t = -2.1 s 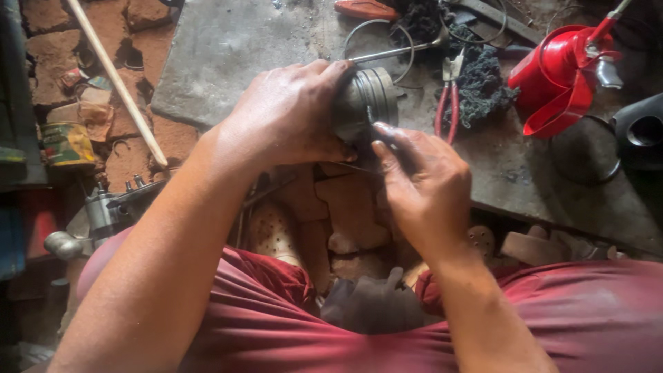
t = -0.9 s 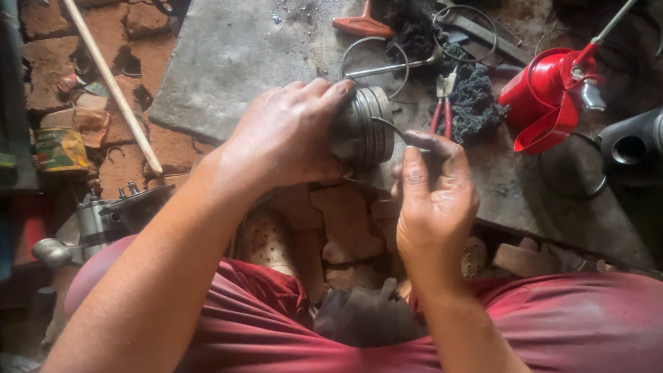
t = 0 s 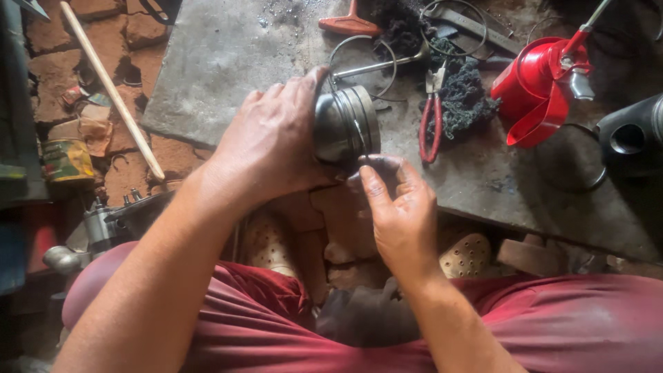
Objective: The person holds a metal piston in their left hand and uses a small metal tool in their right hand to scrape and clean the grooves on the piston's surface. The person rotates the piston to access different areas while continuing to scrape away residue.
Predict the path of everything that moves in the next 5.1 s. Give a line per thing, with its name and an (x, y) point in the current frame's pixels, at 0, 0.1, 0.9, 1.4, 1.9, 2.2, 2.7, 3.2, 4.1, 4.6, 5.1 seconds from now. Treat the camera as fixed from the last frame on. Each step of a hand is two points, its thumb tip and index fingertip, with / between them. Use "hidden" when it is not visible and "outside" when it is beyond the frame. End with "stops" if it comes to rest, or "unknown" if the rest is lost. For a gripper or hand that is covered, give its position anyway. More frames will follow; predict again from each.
thin curved metal scraper: (366, 152) (366, 150) (371, 154) (372, 149) (361, 134) (364, 141) (371, 145) (369, 143) (360, 144) (358, 131) (357, 125)
left hand: (335, 175)/(309, 64) (328, 168)/(309, 59) (336, 148)/(321, 95) (329, 137)/(319, 106) (345, 167)/(320, 74) (343, 167)/(313, 76) (335, 169)/(309, 72) (337, 172)/(319, 75) (333, 169)/(323, 77) (334, 171)/(324, 76) (338, 169)/(325, 81)
right hand: (364, 171)/(363, 161) (367, 168)/(363, 158) (372, 172)/(367, 174) (374, 166)/(371, 172) (359, 148)/(360, 150) (363, 159)/(363, 163) (370, 164)/(367, 168) (366, 162)/(365, 171) (356, 156)/(355, 166) (357, 149)/(357, 160) (354, 137)/(355, 150)

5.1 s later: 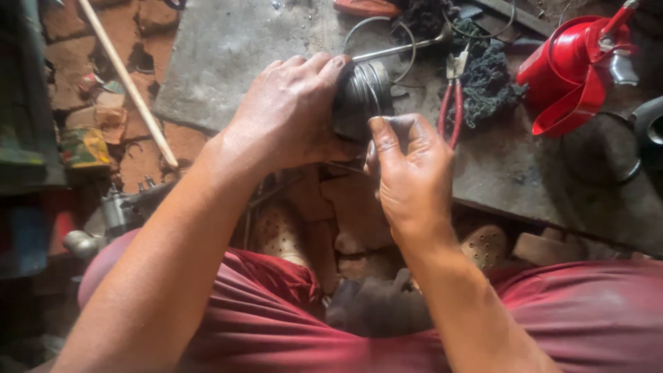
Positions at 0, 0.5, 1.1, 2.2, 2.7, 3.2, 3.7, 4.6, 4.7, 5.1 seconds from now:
thin curved metal scraper: (377, 108) (378, 113) (377, 109) (382, 113) (380, 108) (379, 105) (380, 105) (380, 102) (384, 125) (380, 107)
right hand: (373, 121)/(374, 134) (376, 132)/(375, 143) (371, 124)/(372, 133) (378, 125)/(379, 139) (376, 122)/(376, 134) (373, 118)/(375, 132) (377, 122)/(378, 134) (375, 118)/(377, 131) (379, 140)/(383, 153) (375, 123)/(377, 133)

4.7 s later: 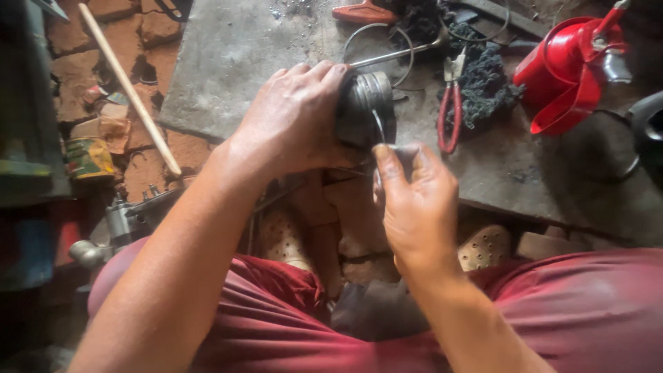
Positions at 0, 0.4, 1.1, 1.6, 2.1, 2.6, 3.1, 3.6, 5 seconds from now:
thin curved metal scraper: (381, 134) (377, 116) (377, 124) (375, 111) (380, 125) (380, 126) (379, 109) (384, 128) (373, 130)
right hand: (377, 148)/(381, 160) (373, 131)/(374, 141) (374, 146)/(375, 154) (368, 121)/(372, 135) (377, 140)/(381, 152) (376, 141)/(379, 153) (377, 126)/(378, 139) (384, 151)/(386, 162) (369, 146)/(371, 157)

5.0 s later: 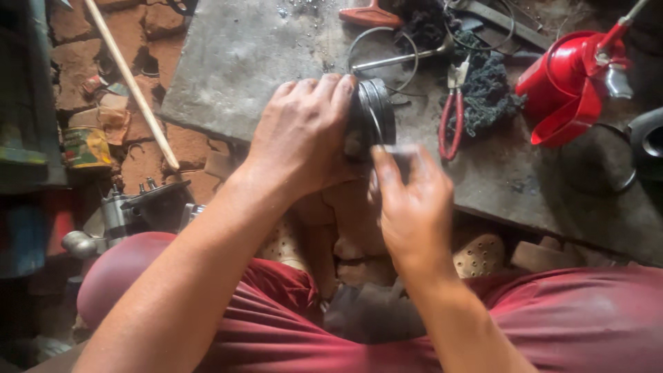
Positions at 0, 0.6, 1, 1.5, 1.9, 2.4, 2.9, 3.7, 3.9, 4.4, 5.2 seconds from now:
thin curved metal scraper: (379, 136) (380, 128) (380, 129) (378, 118) (381, 141) (378, 109) (383, 127) (383, 130) (380, 115) (385, 138) (384, 128)
right hand: (375, 152)/(376, 162) (379, 148)/(380, 160) (375, 144)/(375, 152) (373, 133)/(374, 145) (377, 157)/(377, 167) (373, 120)/(372, 135) (378, 143)/(381, 155) (377, 143)/(379, 150) (375, 130)/(378, 142) (381, 153)/(382, 163) (377, 144)/(378, 156)

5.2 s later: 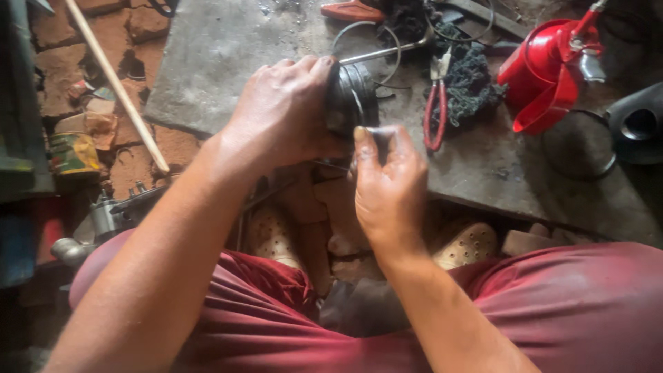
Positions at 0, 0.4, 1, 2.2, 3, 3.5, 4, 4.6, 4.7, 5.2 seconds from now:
thin curved metal scraper: (363, 117) (362, 104) (362, 104) (365, 115) (364, 101) (377, 144) (377, 139) (372, 137) (383, 136) (375, 133)
left hand: (344, 149)/(326, 73) (344, 155)/(331, 71) (343, 153)/(330, 77) (343, 150)/(329, 77) (346, 150)/(338, 67) (349, 153)/(336, 67) (346, 156)/(336, 61) (363, 145)/(341, 57) (364, 141)/(346, 54) (353, 144)/(341, 69)
right hand: (357, 133)/(359, 145) (358, 122)/(361, 137) (356, 113)/(358, 128) (362, 131)/(364, 144) (359, 118)/(361, 132) (379, 163)/(378, 173) (392, 158)/(379, 163) (391, 154)/(376, 157) (397, 155)/(387, 156) (365, 151)/(366, 158)

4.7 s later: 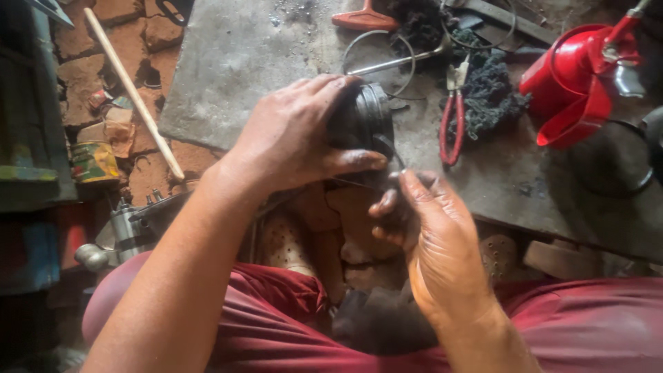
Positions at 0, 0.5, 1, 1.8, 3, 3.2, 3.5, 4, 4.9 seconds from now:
thin curved metal scraper: (398, 159) (389, 155) (406, 146) (401, 143) (372, 158) (371, 144) (371, 142) (376, 150) (374, 142)
left hand: (377, 165)/(356, 72) (366, 166)/(352, 87) (368, 169)/(351, 84) (368, 172)/(348, 82) (359, 166)/(348, 85) (352, 165)/(348, 85) (353, 165)/(347, 88) (359, 163)/(346, 90) (361, 171)/(350, 87)
right hand: (414, 180)/(402, 180) (378, 175)/(379, 181) (416, 160)/(402, 164) (410, 160)/(407, 163) (366, 178)/(367, 190) (366, 165)/(366, 178) (368, 158)/(369, 177) (370, 163)/(371, 183) (372, 163)/(373, 181)

